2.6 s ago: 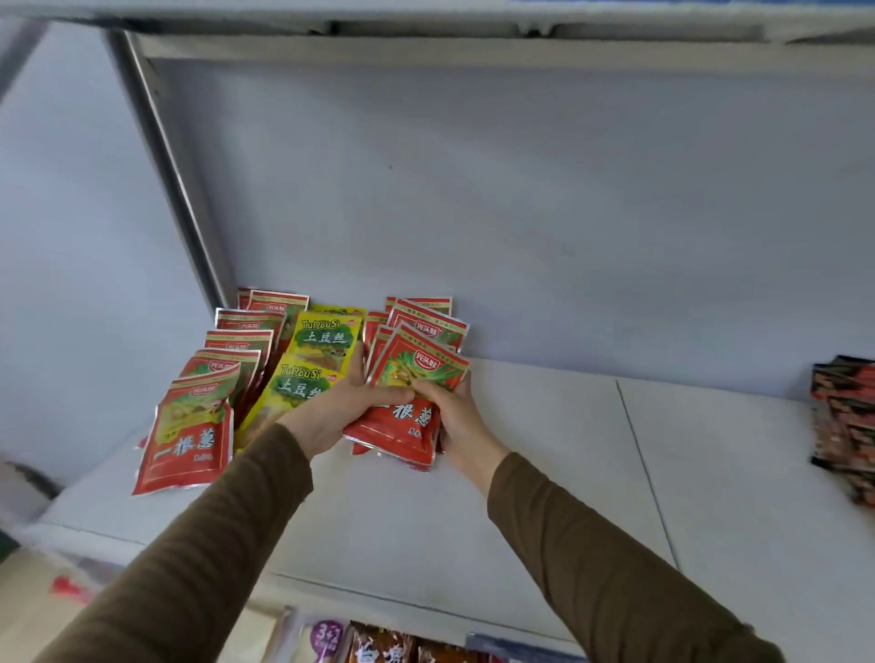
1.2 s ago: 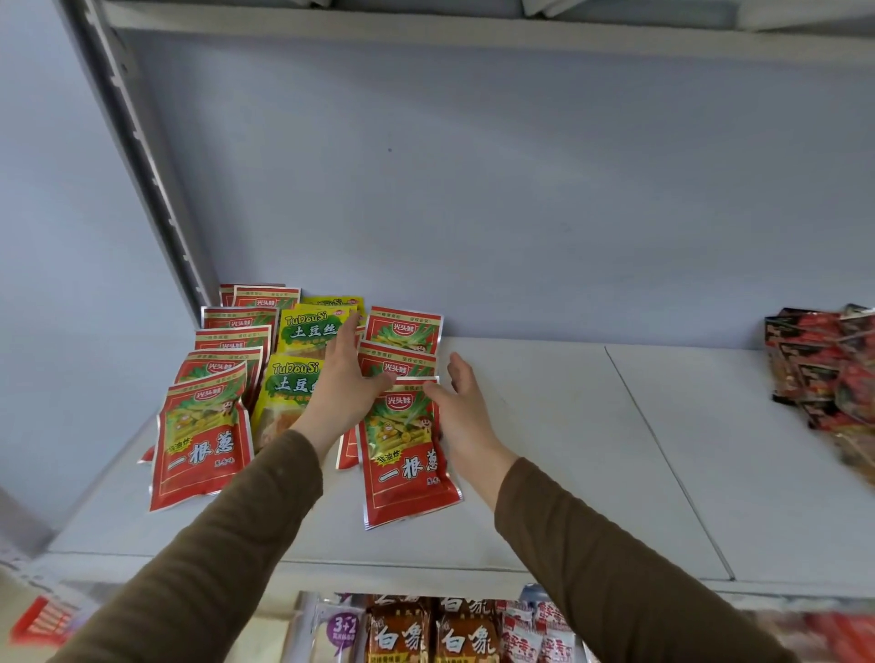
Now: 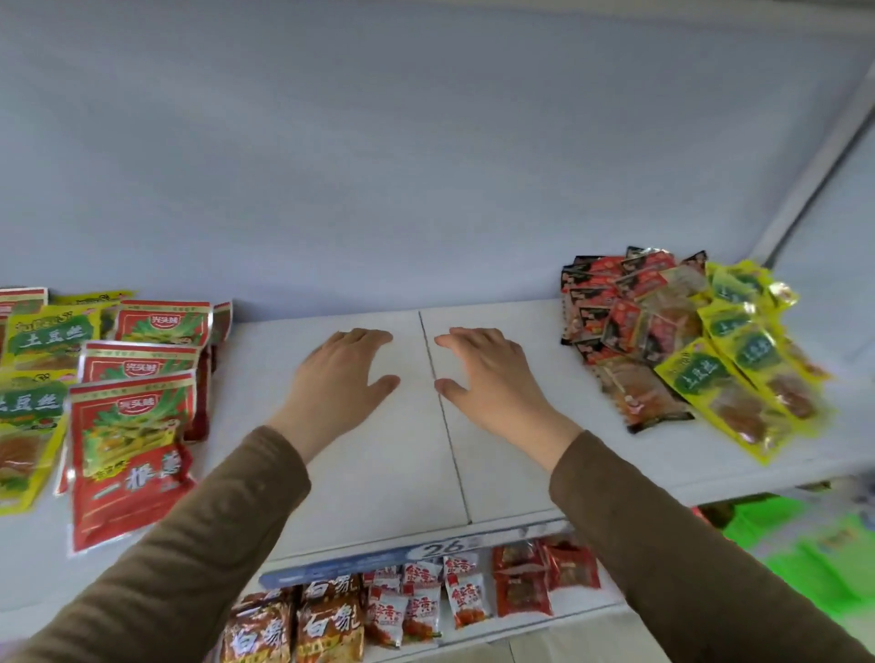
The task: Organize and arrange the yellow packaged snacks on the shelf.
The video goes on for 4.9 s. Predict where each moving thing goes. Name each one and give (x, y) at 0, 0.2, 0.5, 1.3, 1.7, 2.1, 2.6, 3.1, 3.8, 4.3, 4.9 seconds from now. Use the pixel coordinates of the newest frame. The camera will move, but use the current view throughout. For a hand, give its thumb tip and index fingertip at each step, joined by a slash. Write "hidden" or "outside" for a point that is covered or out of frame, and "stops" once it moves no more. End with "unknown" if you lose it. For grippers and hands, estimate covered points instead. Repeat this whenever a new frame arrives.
bunch of yellow snack packets: (742, 358) (742, 358) (742, 358) (742, 358) (760, 357) (762, 357) (756, 335) (755, 326) (765, 274) (730, 291) (695, 294)
left hand: (395, 370)/(387, 329) (477, 370)/(466, 329) (540, 363)/(528, 323) (697, 368)/(672, 318) (717, 393)/(667, 339) (689, 372)/(692, 355) (745, 334)/(738, 325) (735, 313)/(706, 274) (774, 279)/(730, 263) (730, 294)/(712, 286) (693, 297)/(673, 288)
right hand: (437, 377)/(440, 333) (520, 368)/(519, 325) (570, 365)/(568, 319) (725, 350)/(713, 306) (750, 359)/(763, 294) (742, 344)/(775, 282) (739, 322)/(782, 268) (757, 302)/(737, 288) (755, 256)/(749, 249) (781, 256)/(769, 258) (811, 242)/(803, 245)

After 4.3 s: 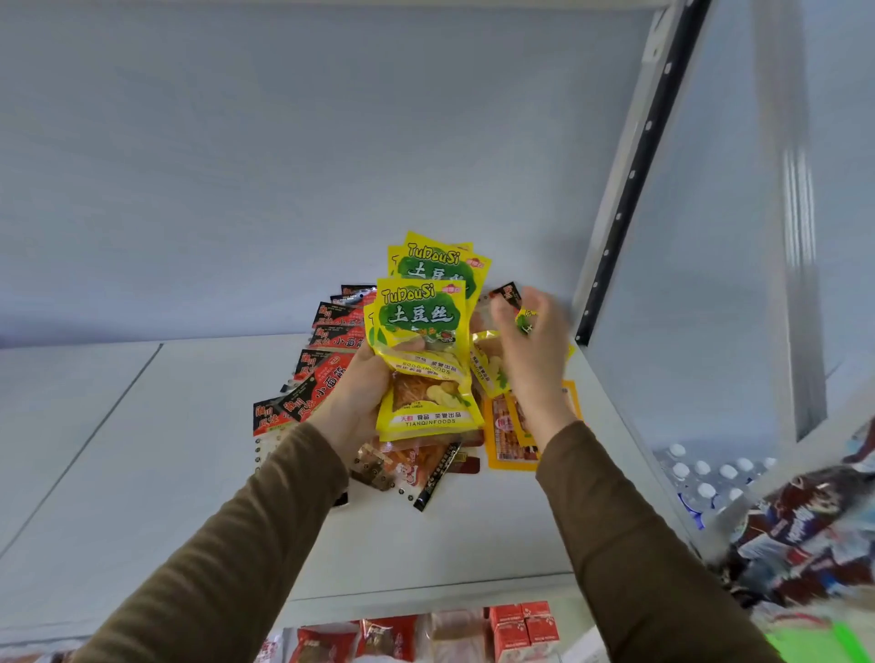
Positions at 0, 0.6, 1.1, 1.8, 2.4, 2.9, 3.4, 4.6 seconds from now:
bunch of yellow snack packets: (427, 342) (392, 343) (412, 344) (391, 368) (155, 375) (32, 398) outside outside
left hand: (428, 346)/(432, 331) (389, 346)/(392, 331) (395, 347)/(406, 337) (405, 375)/(384, 345) (104, 400)/(99, 372) outside outside outside
right hand: (495, 299)/(511, 298) (555, 279)/(551, 282) (439, 280)/(436, 271) (397, 301)/(400, 294) (91, 384)/(151, 378) outside outside outside

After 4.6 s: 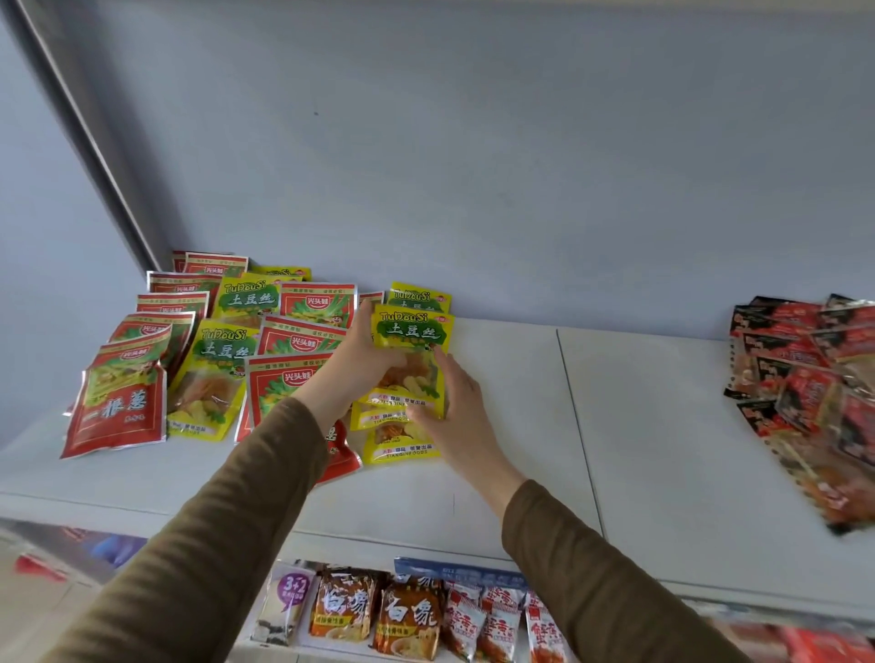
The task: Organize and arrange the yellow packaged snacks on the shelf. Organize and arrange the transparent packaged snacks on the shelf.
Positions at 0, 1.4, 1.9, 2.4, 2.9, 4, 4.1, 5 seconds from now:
bunch of yellow snack packets: (406, 372) (409, 370) (400, 354) stops
bunch of transparent snack packets with red and black tops: (813, 431) (813, 431) (813, 431) (813, 431) (831, 445) (821, 439) (815, 436) (792, 409)
left hand: (402, 360)/(372, 298) (433, 343)/(419, 294) (644, 402)/(622, 341) (797, 431)/(768, 361) (843, 446)/(747, 376) (856, 414)/(796, 386) (865, 422)/(796, 388) (852, 387)/(788, 380)
right hand: (411, 407)/(439, 348) (456, 384)/(478, 348) (680, 412)/(696, 364) (827, 428)/(835, 378) outside (829, 406)/(867, 356) (829, 399)/(854, 356) outside/(856, 355)

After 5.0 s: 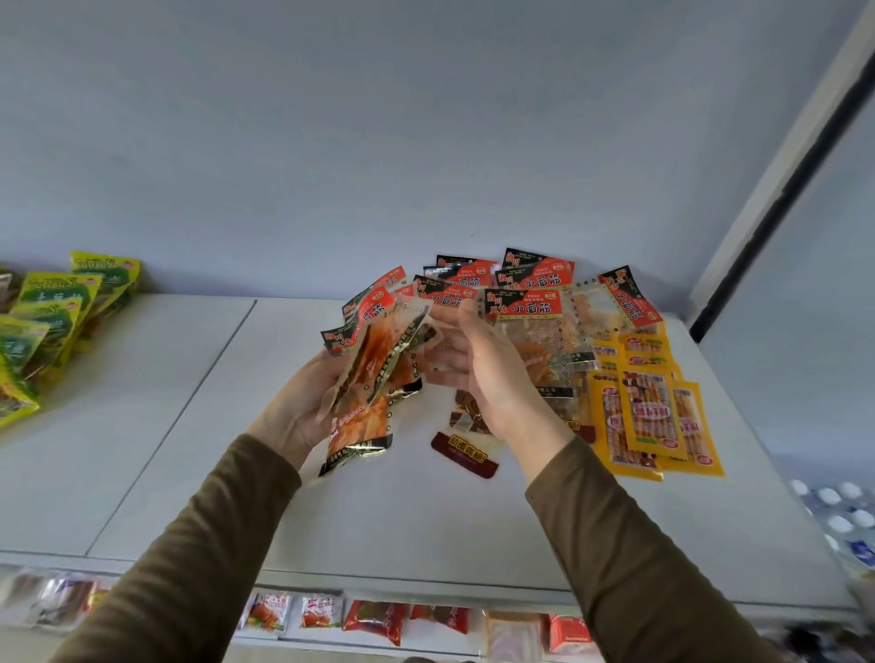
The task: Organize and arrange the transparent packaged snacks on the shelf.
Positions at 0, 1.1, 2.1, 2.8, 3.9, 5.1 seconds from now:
bunch of transparent snack packets with red and black tops: (369, 372) (341, 378) (330, 381) (353, 380) (299, 376) (23, 350)
left hand: (385, 347)/(396, 341) (343, 359)/(356, 349) (317, 363)/(317, 351) (341, 360)/(340, 339) (311, 364)/(287, 342) (131, 335)/(81, 289)
right hand: (461, 301)/(431, 312) (472, 310)/(473, 289) (449, 323)/(458, 264) (413, 272)/(409, 282) (330, 339)/(343, 315) (123, 345)/(153, 315)

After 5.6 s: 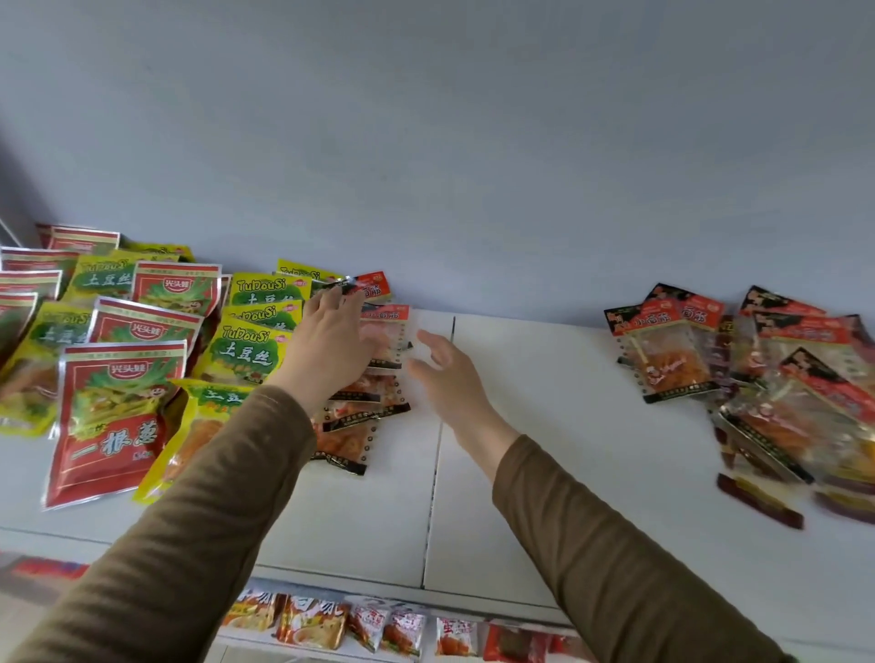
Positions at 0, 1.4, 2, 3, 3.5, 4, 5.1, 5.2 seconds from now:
bunch of transparent snack packets with red and black tops: (362, 372) (326, 366) stops
bunch of transparent snack packets with red and black tops: (782, 390) (756, 392) (755, 352) (762, 320) (676, 348) (673, 368) (596, 367) (580, 362)
left hand: (374, 332)/(356, 285) (774, 430)/(722, 387) (804, 386)/(724, 356) (853, 314)/(800, 324) (778, 387)/(741, 374) (774, 393)/(731, 380) (678, 390)/(641, 383) (663, 381)/(625, 375)
right hand: (410, 358)/(416, 329) (820, 422)/(871, 363) (839, 352)/outside (844, 313)/(831, 297) (848, 299)/(778, 299) (850, 330)/(824, 326) (774, 336)/(753, 324) (745, 339)/(734, 326)

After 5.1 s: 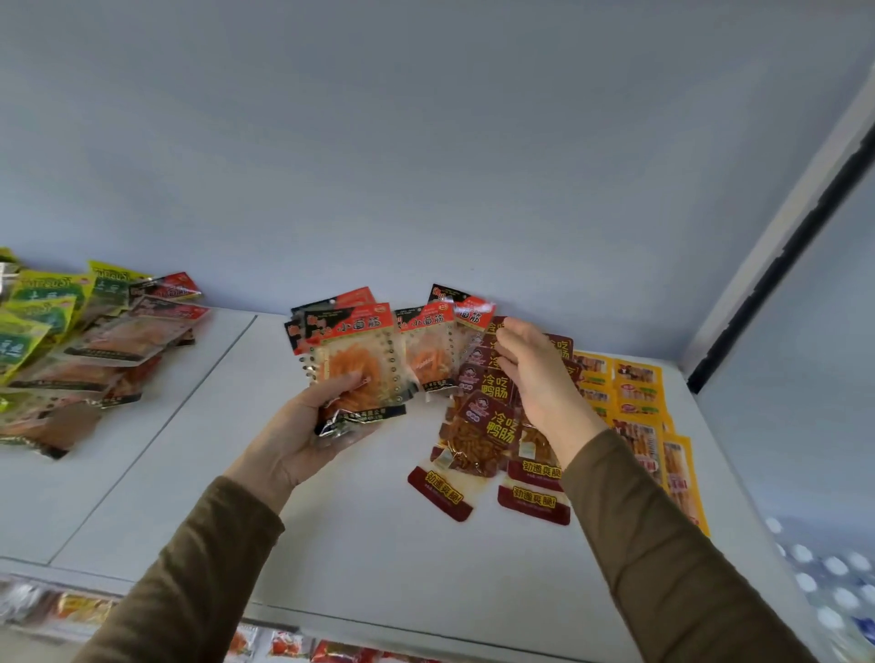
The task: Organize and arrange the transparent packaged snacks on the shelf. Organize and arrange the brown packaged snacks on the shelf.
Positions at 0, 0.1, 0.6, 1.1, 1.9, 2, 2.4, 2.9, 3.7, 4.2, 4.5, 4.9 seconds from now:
bunch of transparent snack packets with red and black tops: (349, 362) (336, 357) (370, 343) (350, 339) (314, 354) (291, 349) (209, 349) (206, 375) (179, 378) (172, 381) stops
left hand: (362, 381)/(367, 376) (355, 372)/(358, 369) (387, 354)/(386, 352) (359, 341)/(366, 349) (317, 371)/(316, 358) (284, 368)/(272, 347) (200, 340)/(187, 309) (189, 356)/(165, 299) (184, 340)/(173, 292) (358, 393)/(359, 339) (461, 413)/(444, 353) (491, 385)/(447, 335)
right hand: (496, 332)/(501, 321) (477, 335)/(493, 324) (435, 329)/(447, 320) (437, 295)/(442, 282) (317, 347)/(338, 337) (287, 345)/(313, 334) (192, 333)/(224, 321) (201, 340)/(229, 331) (209, 347)/(240, 316) (375, 388)/(384, 363) (477, 415)/(499, 368) (455, 439)/(503, 357)

